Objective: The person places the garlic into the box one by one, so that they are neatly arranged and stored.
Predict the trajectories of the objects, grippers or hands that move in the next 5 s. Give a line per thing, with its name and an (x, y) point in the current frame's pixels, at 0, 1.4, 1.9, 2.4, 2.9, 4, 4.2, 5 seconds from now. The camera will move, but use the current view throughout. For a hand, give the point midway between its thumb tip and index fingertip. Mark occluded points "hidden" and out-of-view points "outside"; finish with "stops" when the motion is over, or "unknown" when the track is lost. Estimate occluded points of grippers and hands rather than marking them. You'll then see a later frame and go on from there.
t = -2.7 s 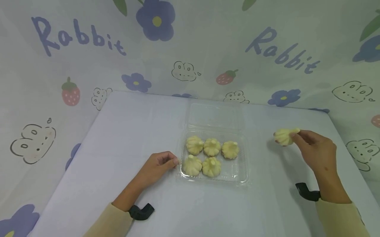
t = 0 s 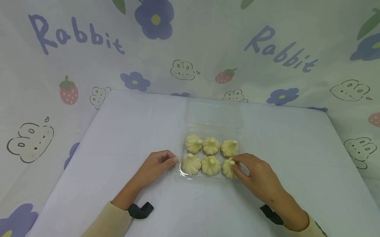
left hand: (173, 163) (173, 163) (170, 153) (172, 118) (180, 109) (180, 110) (180, 107) (178, 110)
right hand: (229, 167) (230, 163) (242, 153) (249, 130) (246, 118) (241, 119) (243, 117) (249, 122)

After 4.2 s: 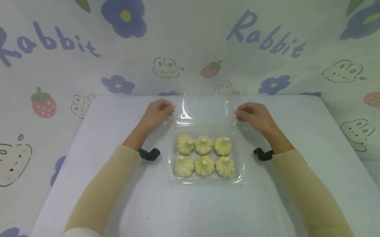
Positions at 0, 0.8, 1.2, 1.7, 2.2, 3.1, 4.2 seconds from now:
clear plastic clamshell box: (205, 146) (205, 144) (206, 148) (207, 155) (205, 158) stops
left hand: (168, 107) (165, 111) (163, 121) (161, 133) (165, 143) (164, 149) (162, 184)
right hand: (234, 111) (240, 116) (244, 124) (246, 135) (243, 147) (244, 181) (241, 192)

